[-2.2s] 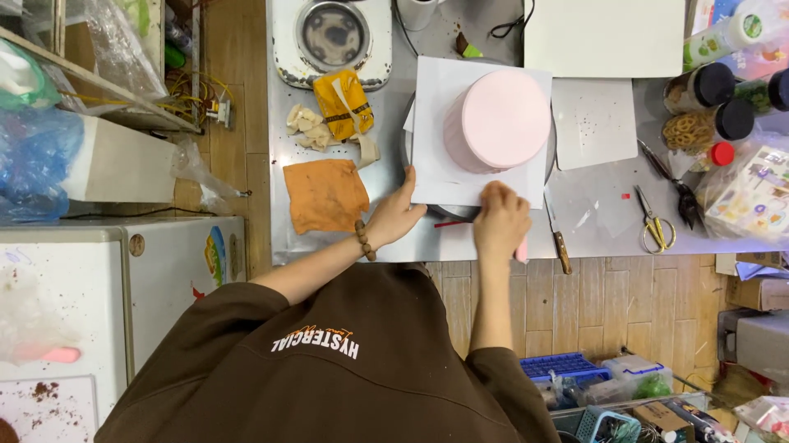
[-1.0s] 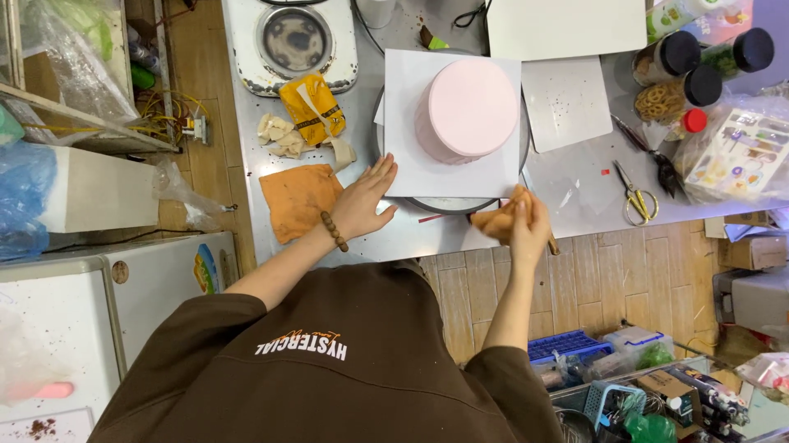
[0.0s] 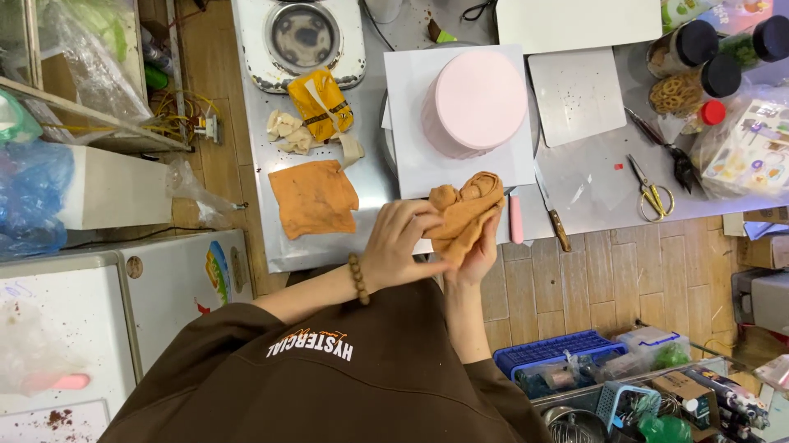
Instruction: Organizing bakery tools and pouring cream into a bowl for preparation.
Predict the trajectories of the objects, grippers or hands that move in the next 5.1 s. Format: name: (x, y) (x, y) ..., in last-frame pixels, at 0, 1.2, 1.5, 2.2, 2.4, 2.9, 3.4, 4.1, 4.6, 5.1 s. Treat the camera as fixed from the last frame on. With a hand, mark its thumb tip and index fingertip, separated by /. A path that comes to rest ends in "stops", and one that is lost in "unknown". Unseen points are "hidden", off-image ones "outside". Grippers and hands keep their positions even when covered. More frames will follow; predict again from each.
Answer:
crumpled orange cloth: (464, 215) (444, 225) (444, 223) (440, 238) (446, 233) (546, 196) (495, 186) (496, 168) hidden hidden
left hand: (453, 266)/(439, 219) (431, 234)/(425, 202) (409, 185)/(400, 178) (428, 220)/(422, 193) (428, 225)/(434, 200) (398, 197)/(411, 178) (409, 195)/(406, 172) (418, 198)/(403, 154) (413, 201)/(389, 135) (359, 150)/(394, 104)
right hand: (500, 221)/(486, 191) (491, 227)/(471, 193) (496, 226)/(467, 205) (478, 239)/(482, 223) (433, 261)/(471, 223) (534, 196)/(555, 178) (484, 196)/(502, 182) (501, 174)/(503, 169) (408, 194)/(412, 166) (473, 223)/(469, 206)

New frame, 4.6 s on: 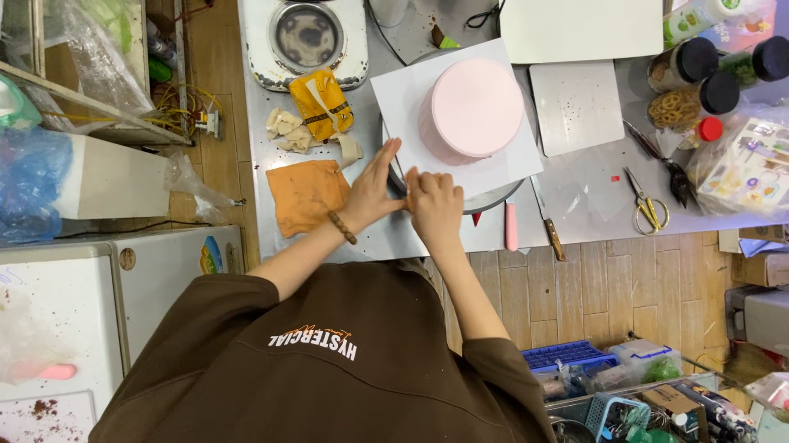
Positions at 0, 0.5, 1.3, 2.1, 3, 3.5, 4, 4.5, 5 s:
pink cake on square white board: (467, 117) (470, 113) (467, 124) (452, 145) stops
left hand: (413, 205)/(392, 139) (362, 152)/(399, 109) (377, 143)/(401, 97) (250, 283)/(235, 264) outside outside unknown
right hand: (408, 198)/(414, 170) (472, 229)/(468, 213) (469, 212)/(471, 211) (383, 223)/(376, 200) unknown

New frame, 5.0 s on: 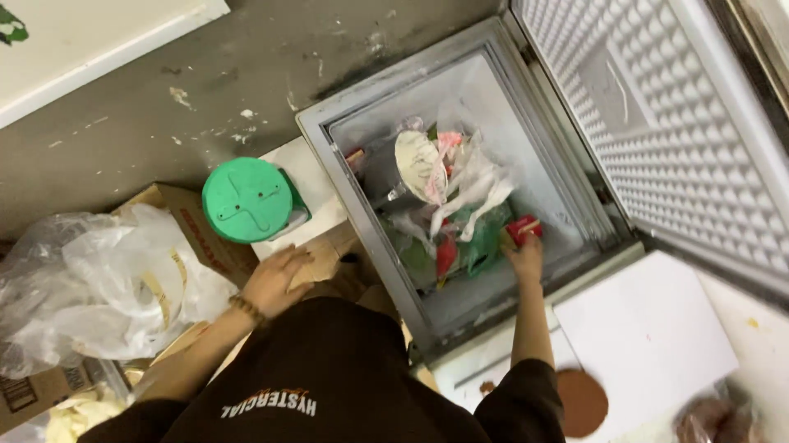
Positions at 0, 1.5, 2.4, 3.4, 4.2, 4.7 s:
white chest freezer lid: (660, 117) (704, 242) (457, 179) stops
red and yellow cream carton: (523, 231) outside (646, 395) hidden hidden hidden
left hand: (310, 285)/(310, 256) (782, 394)/outside (385, 363)/(384, 345) outside outside outside
right hand: (503, 244)/(525, 228) outside (682, 335)/(764, 353) outside outside outside

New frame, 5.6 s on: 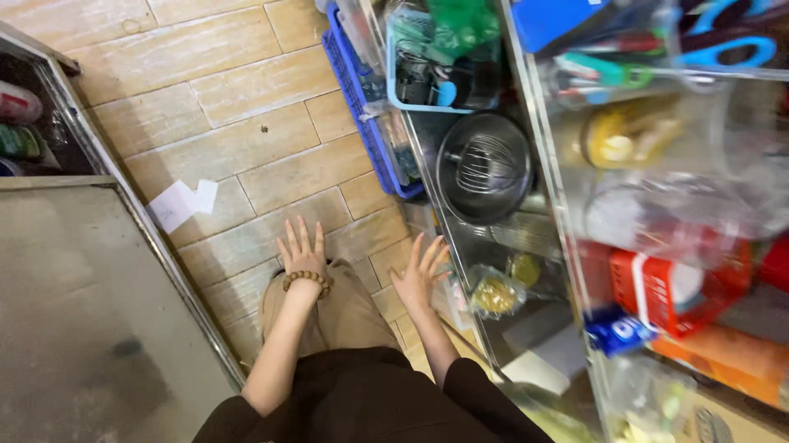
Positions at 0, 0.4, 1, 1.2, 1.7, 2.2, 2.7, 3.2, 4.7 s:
light blue utensil basket: (441, 64) (441, 64) (441, 64) (441, 64) (441, 64) (441, 64) (441, 64) (441, 64) (414, 108)
left hand: (316, 262)/(317, 223) (358, 307)/(354, 254) (407, 411)/(452, 303) (439, 410)/(443, 373) outside outside (335, 250)/(323, 212) (386, 111)/(380, 91) (365, 116)/(349, 78)
right hand: (386, 269)/(423, 232) (418, 352)/(465, 301) outside/(599, 410) outside/(564, 415) outside outside/(528, 430) (383, 251)/(376, 225) (387, 134)/(391, 123) (482, 64)/(477, 39)

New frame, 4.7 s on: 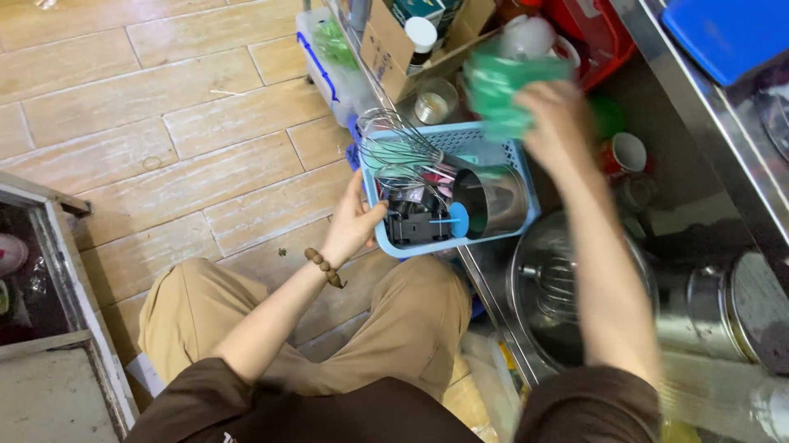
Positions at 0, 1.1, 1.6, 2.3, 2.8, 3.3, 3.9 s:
light blue utensil basket: (449, 188) (468, 175) (484, 160) (482, 143) stops
green plastic bag: (512, 89) (630, 179) stops
small white bowl: (528, 38) (533, 33) (526, 46) (458, 190) (453, 283) (367, 242) (270, 341)
large white bowl: (555, 59) (555, 59) (555, 59) (555, 59) (555, 59) (555, 59) (533, 70)
left hand: (384, 208)/(362, 166) (410, 196)/(382, 160) (428, 179)/(406, 145) (480, 251)/(492, 193) (401, 241)/(441, 228) (346, 252)/(343, 203) (228, 350)/(247, 335)
right hand: (532, 128)/(520, 99) (512, 83)/(494, 33) (528, 75)/(538, 26) (511, 182)/(487, 155) (463, 235)/(455, 241) (404, 199)/(390, 196) (504, 79)/(530, 19)

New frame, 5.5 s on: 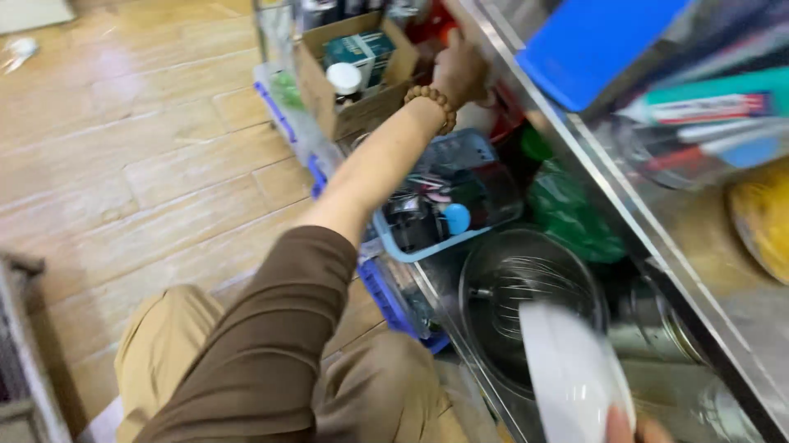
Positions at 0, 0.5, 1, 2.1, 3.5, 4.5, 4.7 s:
metal hand whisk: (403, 198) (403, 198) hidden (330, 206) hidden hidden hidden
left hand: (486, 92)/(486, 56) (480, 87)/(463, 33) (468, 110)/(471, 61) (294, 234)/(288, 273) unknown

